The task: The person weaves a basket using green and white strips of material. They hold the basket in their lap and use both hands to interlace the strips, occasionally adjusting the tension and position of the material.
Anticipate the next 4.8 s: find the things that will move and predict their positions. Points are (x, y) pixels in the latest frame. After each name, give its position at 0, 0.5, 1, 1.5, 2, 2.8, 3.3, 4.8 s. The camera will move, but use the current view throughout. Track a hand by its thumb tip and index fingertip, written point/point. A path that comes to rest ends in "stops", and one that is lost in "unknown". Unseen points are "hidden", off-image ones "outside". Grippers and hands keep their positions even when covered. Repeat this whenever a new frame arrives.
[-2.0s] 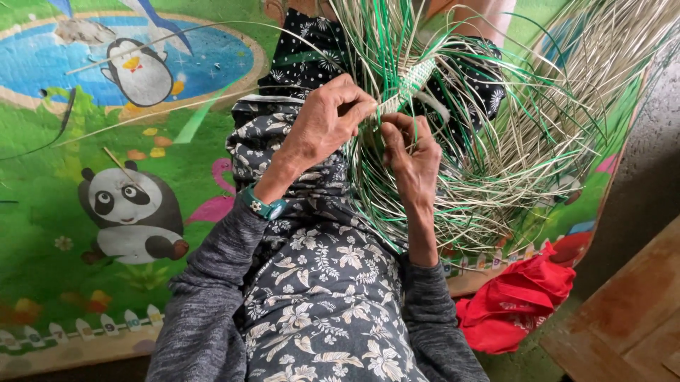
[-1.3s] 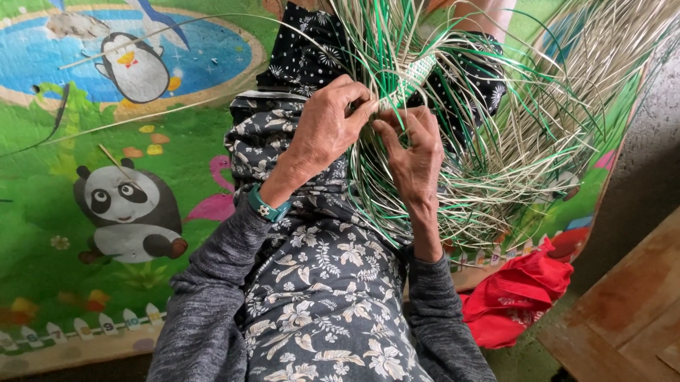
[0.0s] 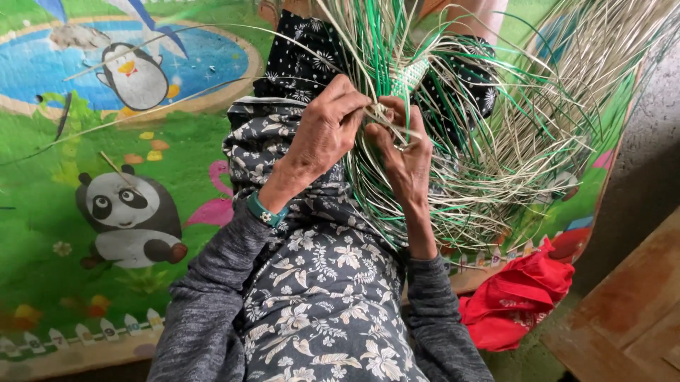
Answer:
green and white partly woven basket: (399, 89) (401, 91) (399, 88) (397, 87) (398, 89) (401, 93) (399, 90) (421, 102)
left hand: (366, 102)/(372, 109) (374, 107)/(366, 114) (373, 104)/(369, 108) (373, 107)/(364, 112) (373, 103)/(365, 113) (376, 106)/(369, 110) (373, 106)/(369, 112) (384, 123)/(370, 125)
right hand: (369, 123)/(379, 104) (379, 135)/(383, 134) (370, 129)/(375, 129) (392, 103)/(400, 94) (383, 129)/(385, 127) (407, 134)/(401, 133) (375, 124)/(383, 126) (389, 124)/(392, 121)

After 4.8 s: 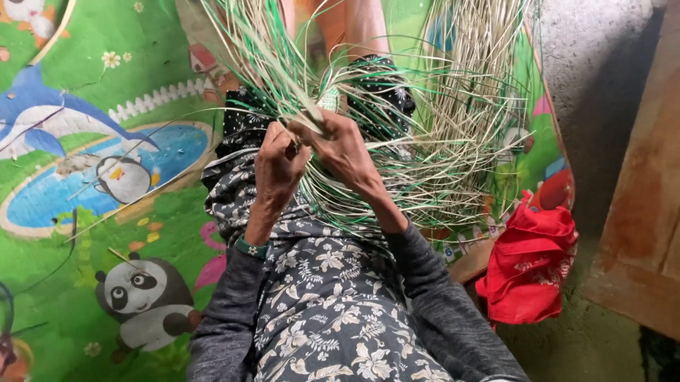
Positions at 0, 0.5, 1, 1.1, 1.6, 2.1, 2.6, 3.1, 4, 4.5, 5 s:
green and white partly woven basket: (322, 111) (316, 115) (312, 120) (312, 117) (315, 121) (309, 118) (312, 118) (312, 111) (313, 117) stops
left hand: (309, 141)/(299, 147) (299, 131)/(297, 138) (303, 134)/(299, 138) (301, 134)/(298, 141) (301, 136)/(300, 139) (297, 135)/(293, 145) (300, 135)/(295, 136) stops
right hand: (295, 133)/(299, 131) (301, 142)/(305, 139) (309, 151)/(313, 150) (317, 141)/(322, 140) (309, 148)/(316, 146) (308, 128)/(316, 138) (301, 127)/(309, 116) (300, 128)/(302, 130) (313, 142)/(318, 147) (314, 148)/(329, 154) (314, 145)/(320, 148)

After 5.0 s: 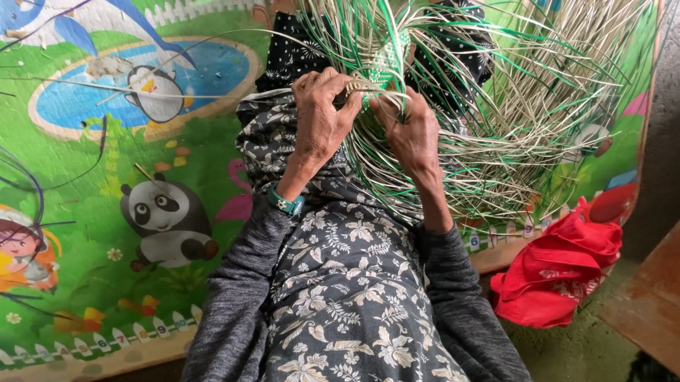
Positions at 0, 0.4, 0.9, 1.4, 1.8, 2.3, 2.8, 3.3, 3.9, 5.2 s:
left hand: (360, 89)/(358, 88) (362, 88)/(359, 89) (361, 91)/(360, 91) (369, 100)/(370, 83) (367, 92)/(358, 91) (365, 90)/(359, 91) (364, 88)/(361, 84) (365, 92)/(361, 90) (380, 98)/(367, 93) (372, 93)/(363, 91)
right hand: (374, 102)/(378, 106) (380, 101)/(381, 97) (371, 111)/(380, 105) (368, 79)/(369, 84) (366, 85)/(375, 74) (372, 115)/(373, 115) (380, 106)/(381, 113) (373, 102)/(381, 100) (379, 84)/(379, 87) (376, 72)/(384, 68)

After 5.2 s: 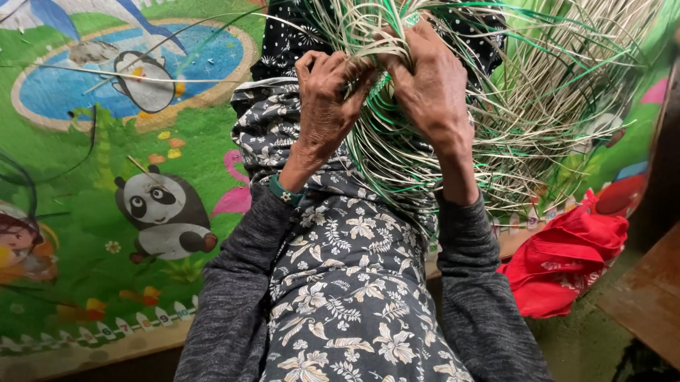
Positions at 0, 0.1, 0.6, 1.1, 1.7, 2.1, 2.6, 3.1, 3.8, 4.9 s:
green and white partly woven basket: (387, 55) (386, 56) (382, 62) (390, 66) (390, 68) (390, 69) (390, 68) (389, 69) (386, 76) (380, 89)
left hand: (376, 76)/(367, 74) (374, 76)/(365, 73) (369, 79)/(366, 81) (371, 82)/(368, 82) (377, 76)/(367, 91) (377, 79)/(372, 85) (376, 79)/(377, 78) (375, 86)/(372, 84) (339, 103)/(347, 78) (358, 102)/(358, 96)
right hand: (381, 54)/(389, 49) (375, 53)/(382, 59) (389, 77)/(387, 78) (389, 121)/(382, 125) (392, 92)/(379, 115) (384, 95)/(377, 107) (383, 100)/(389, 88) (393, 97)/(386, 107) (315, 132)/(326, 99) (352, 61)/(385, 42)

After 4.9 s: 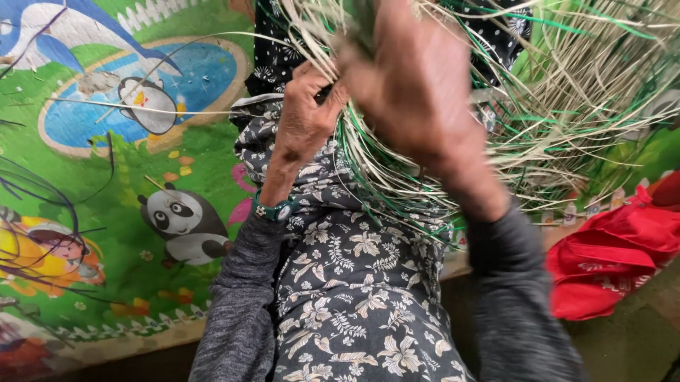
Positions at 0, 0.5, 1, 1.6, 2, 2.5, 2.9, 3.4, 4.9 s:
green and white partly woven basket: (372, 69) (382, 71) (381, 61) (364, 54) (348, 50) (335, 37) (361, 55) (356, 56) (348, 36)
left hand: (352, 84)/(353, 76) (362, 83)/(364, 85) (340, 66)/(346, 81) (338, 92)/(336, 79) (323, 82)/(323, 86) (313, 61)/(315, 71) (318, 75)/(326, 80) (312, 85)/(312, 75) (328, 72)/(316, 60)

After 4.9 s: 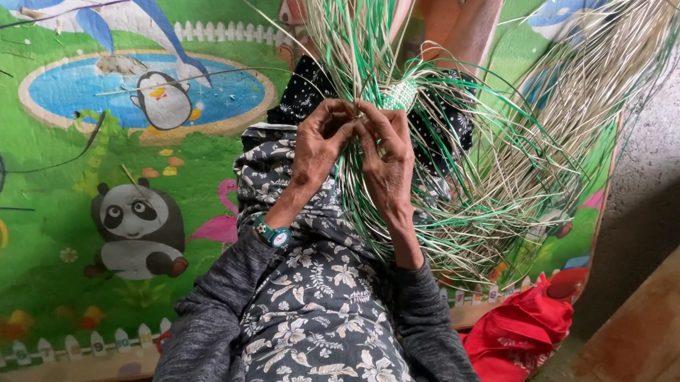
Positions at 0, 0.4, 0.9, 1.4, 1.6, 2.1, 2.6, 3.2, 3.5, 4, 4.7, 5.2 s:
left hand: (361, 122)/(356, 111) (358, 118)/(355, 110) (356, 113)/(352, 109) (360, 118)/(358, 110) (358, 116)/(355, 111) (358, 115)/(359, 110) (358, 116)/(361, 113) (360, 114)/(354, 105) (363, 118)/(366, 112) (362, 117)/(368, 114) (366, 120)/(370, 116) (370, 125)/(358, 113)
right hand: (358, 126)/(358, 102) (356, 121)/(356, 103) (362, 120)/(366, 125) (360, 114)/(358, 102) (359, 118)/(360, 118) (372, 123)/(369, 112) (369, 119)/(372, 107) (367, 124)/(374, 128) (369, 124)/(375, 124) (371, 124)/(377, 115) (369, 124)/(373, 119) (380, 122)/(378, 123)

